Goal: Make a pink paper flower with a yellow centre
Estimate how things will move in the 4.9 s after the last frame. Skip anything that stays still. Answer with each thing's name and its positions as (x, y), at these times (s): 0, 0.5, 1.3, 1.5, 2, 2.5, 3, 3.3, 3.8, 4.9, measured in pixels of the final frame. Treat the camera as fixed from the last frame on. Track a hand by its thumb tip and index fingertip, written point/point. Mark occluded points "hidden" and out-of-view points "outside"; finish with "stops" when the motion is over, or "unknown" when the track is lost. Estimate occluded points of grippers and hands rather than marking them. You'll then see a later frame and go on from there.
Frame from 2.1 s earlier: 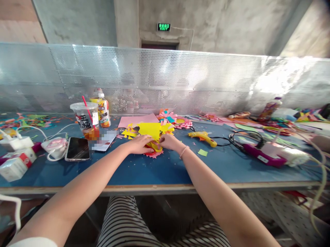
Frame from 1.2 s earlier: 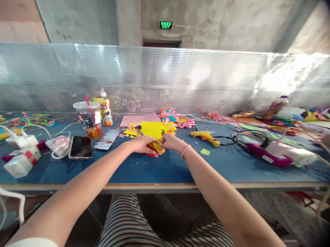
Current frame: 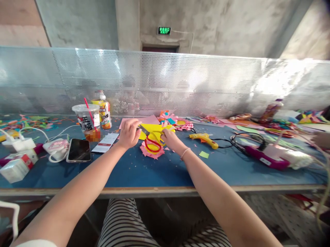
pink paper flower with yellow centre: (152, 150) (153, 149) (148, 147) (147, 148) (147, 149) (147, 150) (148, 147) (149, 145) (149, 146) (146, 145)
yellow and red scissors: (151, 141) (170, 136) (173, 135) stops
left hand: (139, 130)/(141, 123) (147, 145)/(148, 142) (150, 138)/(149, 134) (149, 138)/(149, 135) (150, 138)/(148, 137) (149, 137)/(148, 137) (149, 134)/(147, 135) (149, 133)/(147, 132) (152, 136)/(149, 133) (150, 134)/(147, 132)
right hand: (164, 135)/(162, 134) (175, 135)/(173, 136) (153, 139)/(151, 135) (151, 138)/(149, 135) (151, 137)/(151, 138) (151, 138)/(149, 139) (154, 137)/(149, 136) (154, 135)/(152, 135) (154, 136)/(152, 137) (152, 137)/(147, 137)

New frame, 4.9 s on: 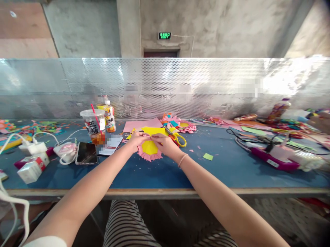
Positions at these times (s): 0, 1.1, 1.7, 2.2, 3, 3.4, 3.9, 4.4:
pink paper flower with yellow centre: (150, 148) (152, 147) (153, 149) (153, 153) (153, 157) (153, 157) (152, 159) (152, 159)
left hand: (153, 136)/(150, 135) (153, 135)/(152, 137) (152, 136)/(152, 137) (153, 141)/(153, 140) (149, 147)/(152, 146) stops
right hand: (155, 140)/(150, 139) (157, 134)/(155, 133) (157, 139)/(155, 137) (157, 140)/(154, 140) (157, 147)/(153, 148) (156, 148)/(154, 149) (155, 148)/(153, 147) (156, 151)/(155, 152)

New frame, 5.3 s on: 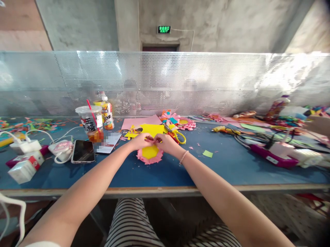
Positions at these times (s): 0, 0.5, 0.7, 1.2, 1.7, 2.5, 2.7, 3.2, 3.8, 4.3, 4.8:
pink paper flower with yellow centre: (150, 152) (152, 147) (154, 149) (153, 146) (152, 141) (156, 144) (156, 149) (153, 149) (152, 150) (152, 149) (152, 146)
left hand: (152, 144)/(154, 141) (155, 137)/(155, 135) (157, 137)/(156, 136) (154, 133)/(152, 133) (152, 130)/(149, 130) (151, 134)/(151, 133) (154, 136)/(154, 133) (154, 138)/(154, 134) (154, 138)/(153, 137) (153, 137)/(152, 137) (152, 134)/(151, 133)
right hand: (156, 143)/(153, 142) (158, 136)/(154, 135) (158, 135)/(154, 137) (156, 135)/(150, 135) (158, 132)/(157, 126) (159, 133)/(157, 129) (159, 135)/(156, 133) (159, 137)/(156, 136) (156, 137)/(154, 138) (157, 138)/(152, 139) (157, 136)/(152, 134)

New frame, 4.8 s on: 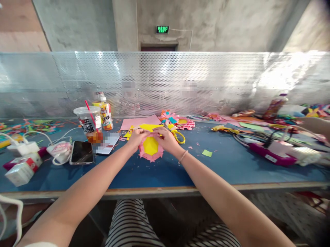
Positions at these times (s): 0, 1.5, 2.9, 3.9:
pink paper flower with yellow centre: (151, 146) (153, 146) (150, 139) (158, 145)
right hand: (156, 136)/(151, 134) (158, 133)/(156, 134) (158, 131)/(157, 125) (160, 134)/(157, 133)

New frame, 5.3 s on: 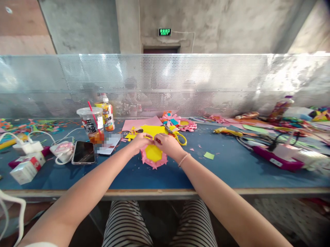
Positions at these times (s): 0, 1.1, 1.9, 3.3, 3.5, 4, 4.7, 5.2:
pink paper flower with yellow centre: (154, 153) (154, 152) (156, 150) (157, 152) (156, 151) (155, 147) (156, 147) (157, 145)
left hand: (155, 143)/(153, 138) (155, 142)/(154, 135) (155, 140)/(153, 140) (155, 140)/(154, 140) (153, 139)/(153, 139) (151, 136)/(152, 136) stops
right hand: (155, 140)/(155, 142) (155, 140)/(154, 141) (159, 138)/(156, 137) (156, 139)/(154, 141) (156, 139)/(152, 140) (159, 137)/(154, 132) (157, 136)/(157, 134) (161, 135)/(159, 133)

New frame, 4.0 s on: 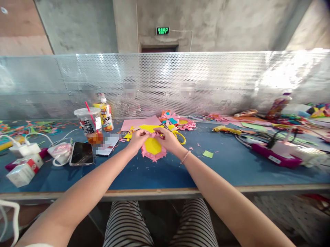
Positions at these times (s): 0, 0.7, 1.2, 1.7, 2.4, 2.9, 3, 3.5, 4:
pink paper flower with yellow centre: (153, 147) (154, 146) (156, 144) (155, 150) (153, 158) stops
left hand: (150, 135)/(150, 136) (154, 136)/(151, 134) (151, 136)/(150, 134) (152, 138)/(152, 136) (149, 147)/(152, 147) (149, 149)/(151, 150) (150, 148)/(151, 150) (150, 150)/(149, 150) (149, 153)/(150, 155)
right hand: (157, 137)/(152, 132) (156, 135)/(155, 134) (159, 134)/(157, 133) (156, 137)/(153, 137) (156, 147)/(153, 148) (155, 147)/(155, 148) (155, 148)/(155, 148) (154, 149)/(154, 150) (157, 150)/(155, 153)

